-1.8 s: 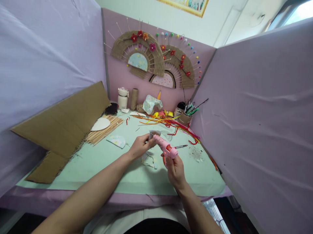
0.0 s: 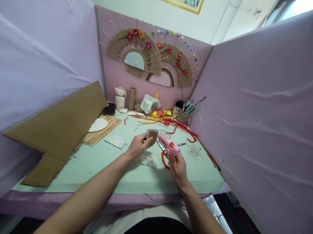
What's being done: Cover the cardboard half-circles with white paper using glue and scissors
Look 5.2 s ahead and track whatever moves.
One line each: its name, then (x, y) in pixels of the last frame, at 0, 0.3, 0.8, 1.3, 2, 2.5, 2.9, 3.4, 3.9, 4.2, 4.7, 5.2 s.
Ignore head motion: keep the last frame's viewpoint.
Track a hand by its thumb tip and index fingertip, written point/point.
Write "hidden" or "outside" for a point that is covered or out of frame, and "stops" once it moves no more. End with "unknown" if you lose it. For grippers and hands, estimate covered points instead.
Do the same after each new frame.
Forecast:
pink hot glue gun: (169, 145) (169, 145) (181, 141) (184, 146) (188, 154) stops
paper-covered cardboard half-circle: (152, 136) (152, 136) (149, 136) (156, 145) (155, 148) (154, 151) (154, 151) (154, 147) (153, 144) (152, 144) (153, 148) (153, 147)
left hand: (152, 137)/(153, 139) (152, 137)/(153, 139) (150, 133)/(151, 135) (157, 145)/(158, 145) (156, 148)/(153, 151) (155, 149)/(151, 152) (155, 151)/(150, 155) (155, 146)/(152, 149) (155, 142)/(151, 146) stops
right hand: (170, 153)/(165, 151) (170, 153)/(166, 151) (180, 146)/(180, 147) (176, 141)/(174, 139) (154, 135)/(157, 141) (154, 138)/(157, 143) (153, 141)/(156, 145) (158, 135)/(159, 141) (162, 130)/(158, 138) (156, 136)/(158, 141) stops

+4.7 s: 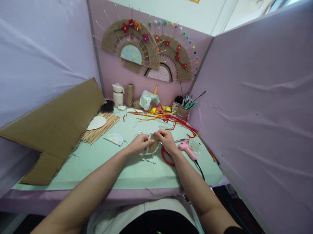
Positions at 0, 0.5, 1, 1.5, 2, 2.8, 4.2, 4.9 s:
pink hot glue gun: (187, 150) (187, 150) (187, 150) (186, 148) (186, 148) (170, 141) stops
paper-covered cardboard half-circle: (153, 144) (152, 143) (147, 134) (142, 132) (144, 132) (151, 134) (154, 138) (154, 138)
left hand: (155, 142)/(150, 145) (155, 140)/(149, 144) (150, 131)/(149, 131) (144, 131)/(144, 128) (144, 131)/(146, 128) (150, 132)/(153, 130) (153, 136)/(155, 135) (153, 136)/(155, 134)
right hand: (154, 133)/(156, 138) (155, 132)/(155, 138) (159, 129)/(157, 131) (186, 148)/(188, 145) (185, 148)/(189, 149) (168, 145)/(164, 149) (167, 146)/(166, 153) (167, 146)/(164, 151)

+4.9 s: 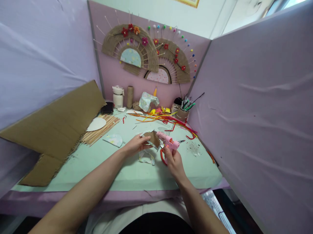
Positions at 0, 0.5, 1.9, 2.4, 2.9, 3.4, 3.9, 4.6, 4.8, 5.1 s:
pink hot glue gun: (168, 141) hidden (191, 152) stops
paper-covered cardboard half-circle: (152, 139) (151, 137) (153, 146) (153, 146) (153, 147) (152, 145) (149, 135) (148, 135) stops
left hand: (152, 137)/(154, 136) (150, 135)/(152, 134) (153, 143)/(156, 143) (153, 143)/(155, 143) (154, 144)/(155, 145) (153, 142)/(155, 142) (149, 132)/(151, 131) (146, 129)/(146, 134) stops

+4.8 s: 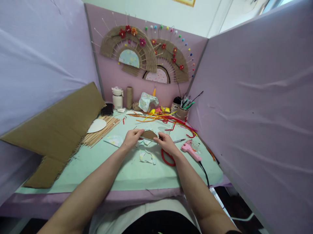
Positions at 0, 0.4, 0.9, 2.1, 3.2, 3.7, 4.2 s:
paper-covered cardboard half-circle: (149, 135) (148, 137) (147, 138) (148, 136) (154, 129) (141, 128) (134, 125)
left hand: (146, 129)/(146, 134) (146, 130)/(147, 134) (145, 129)/(148, 135) (138, 123)/(145, 131) (147, 130)/(152, 133) (141, 128)/(143, 128) (135, 126)/(134, 126)
right hand: (154, 138)/(157, 141) (152, 140)/(154, 141) (152, 142)/(154, 143) (153, 139)/(155, 141) (156, 135)/(156, 135) (154, 137)/(153, 137) (170, 152)/(171, 151)

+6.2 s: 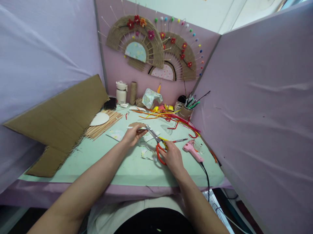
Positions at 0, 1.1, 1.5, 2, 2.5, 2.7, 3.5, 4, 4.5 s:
paper-covered cardboard half-circle: (138, 127) (141, 126) (149, 128) (150, 133) (152, 133) stops
red and yellow scissors: (158, 141) (169, 138) (170, 138) (162, 137) (163, 137) (163, 137) (163, 137) stops
left hand: (142, 126)/(143, 125) (146, 129)/(146, 127) (148, 132)/(149, 129) (150, 137)/(150, 134) (151, 138)/(151, 136) stops
right hand: (158, 147)/(161, 142) (165, 144)/(171, 139) (166, 144)/(172, 137) (160, 144)/(165, 137) (161, 143)/(165, 138) (161, 143)/(164, 139) (161, 143)/(165, 139) (160, 145)/(164, 141) (160, 147)/(163, 141)

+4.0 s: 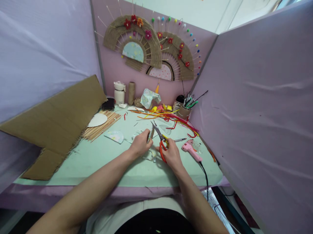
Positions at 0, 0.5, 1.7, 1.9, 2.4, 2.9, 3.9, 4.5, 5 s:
paper-covered cardboard half-circle: (151, 133) (152, 133) (152, 135) (152, 134) (141, 121) (145, 128) (146, 126) (146, 123) (143, 124)
red and yellow scissors: (162, 138) (162, 140) (161, 138) (165, 137) (150, 128) (160, 131) stops
left hand: (150, 139)/(150, 137) (150, 139)/(149, 138) (151, 139)/(150, 138) (151, 139)/(150, 137) (144, 124)/(143, 123) (149, 131)/(146, 128) (146, 124)/(144, 128) (147, 126)/(145, 127) (145, 127)/(144, 126)
right hand: (159, 145)/(163, 141) (158, 148)/(162, 142) (159, 144)/(163, 144) (161, 141)/(165, 143) (152, 129)/(153, 127) (153, 120)/(150, 126) (157, 121)/(151, 126) (152, 125)/(152, 128) (152, 125)/(152, 129)

